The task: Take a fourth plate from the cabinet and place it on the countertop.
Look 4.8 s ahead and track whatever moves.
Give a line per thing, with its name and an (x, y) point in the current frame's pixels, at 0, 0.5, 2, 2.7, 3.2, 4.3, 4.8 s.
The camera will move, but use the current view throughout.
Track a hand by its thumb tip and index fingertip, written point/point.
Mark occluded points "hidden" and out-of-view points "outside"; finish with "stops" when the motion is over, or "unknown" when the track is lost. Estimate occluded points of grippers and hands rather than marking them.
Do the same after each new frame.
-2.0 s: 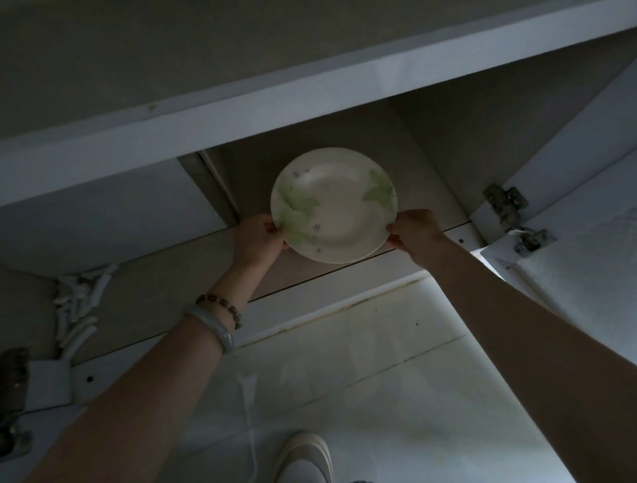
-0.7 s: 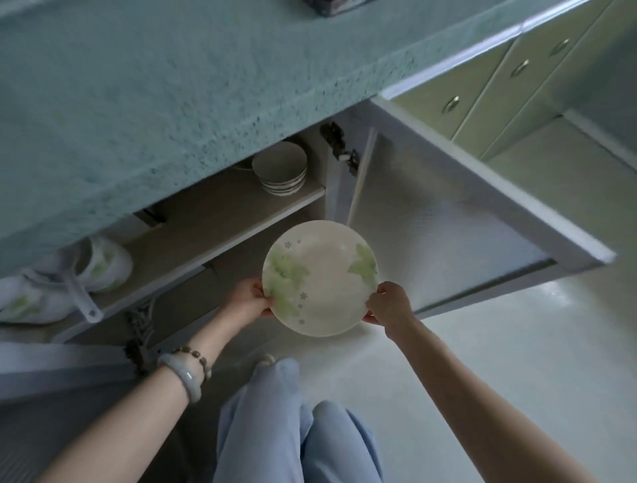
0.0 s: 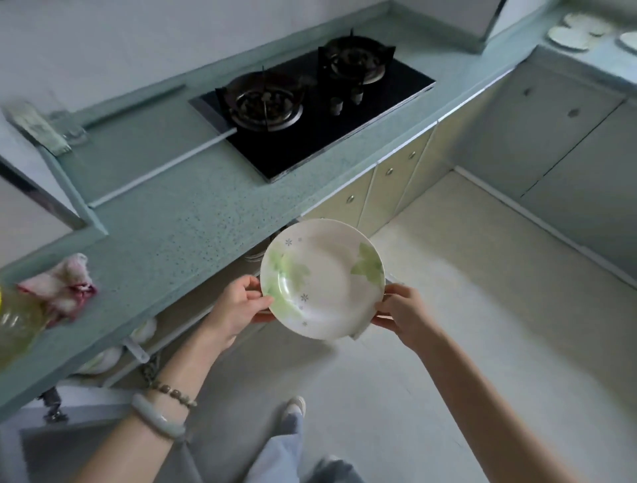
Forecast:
white plate with green leaf pattern: (322, 279) (418, 224) outside outside outside (614, 76) (617, 77)
left hand: (272, 300)/(269, 293) (362, 210)/(360, 200) outside outside outside (601, 61)/(602, 58) (610, 47)/(599, 48)
right hand: (380, 312)/(371, 299) (480, 283)/(476, 259) outside outside outside outside outside

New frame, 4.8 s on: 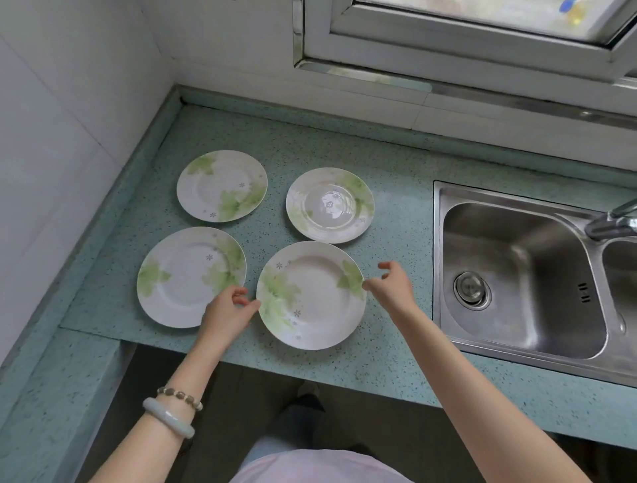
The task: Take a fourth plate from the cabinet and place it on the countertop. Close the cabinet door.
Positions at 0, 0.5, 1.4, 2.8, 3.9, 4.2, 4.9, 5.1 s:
left hand: (259, 301)/(247, 290) (338, 246)/(298, 151) outside unknown
right hand: (364, 285)/(378, 265) (404, 247)/(483, 182) unknown

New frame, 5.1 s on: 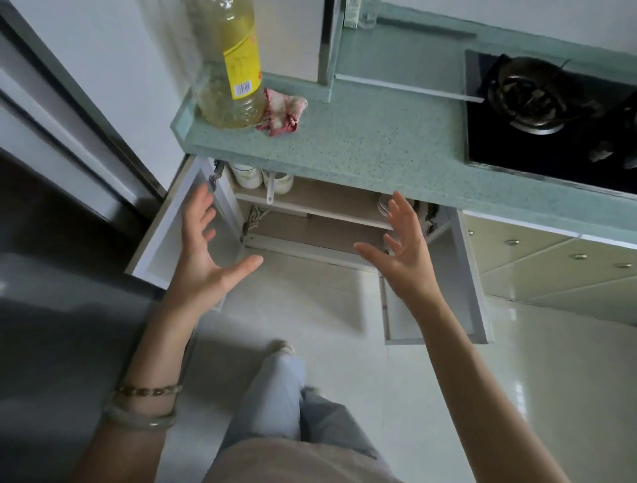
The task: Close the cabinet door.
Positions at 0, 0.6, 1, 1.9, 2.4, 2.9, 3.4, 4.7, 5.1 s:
pale green cabinet door with silver frame: (176, 237) (176, 237) (176, 237) (176, 237) (176, 237) (197, 248) (201, 251) (268, 233) (269, 235)
left hand: (260, 259)/(210, 187) (261, 222)/(231, 174) (279, 253)/(255, 220) (229, 284)/(186, 266) (185, 293)/(135, 292) (173, 280)/(124, 273) (182, 285)/(163, 275) (306, 250)/(298, 228) (325, 244)/(319, 221)
right hand: (355, 246)/(391, 193) (311, 216)/(336, 181) (301, 247)/(319, 222) (242, 268)/(245, 233) (178, 286)/(163, 250) (160, 279)/(135, 254) (164, 286)/(138, 263) (310, 224)/(309, 200) (327, 229)/(331, 204)

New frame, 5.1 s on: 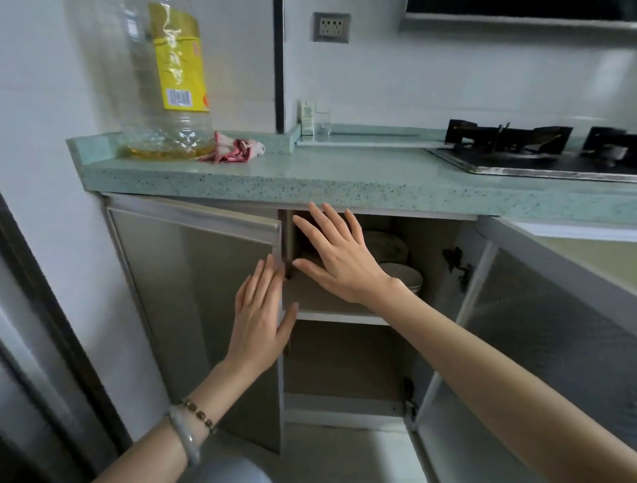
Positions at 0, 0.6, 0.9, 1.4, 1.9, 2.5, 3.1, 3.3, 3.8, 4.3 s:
pale green cabinet door with silver frame: (199, 319) (204, 295) stops
pale green cabinet door with silver frame: (547, 359) (547, 359) (547, 359) (547, 359) (566, 446) (505, 447) (384, 362) (379, 338) (373, 316) (374, 307)
left hand: (296, 302)/(282, 264) (502, 338)/(498, 283) (627, 386)/outside outside outside (590, 430)/(584, 340) (343, 319)/(334, 248) (317, 293)/(303, 239) (296, 261)/(271, 226) (293, 243)/(262, 219)
right hand: (295, 258)/(297, 215) (508, 329)/(516, 268) outside outside outside (603, 407)/(593, 364) (339, 296)/(334, 261) (315, 276)/(311, 241) (294, 260)/(291, 220) (293, 249)/(294, 213)

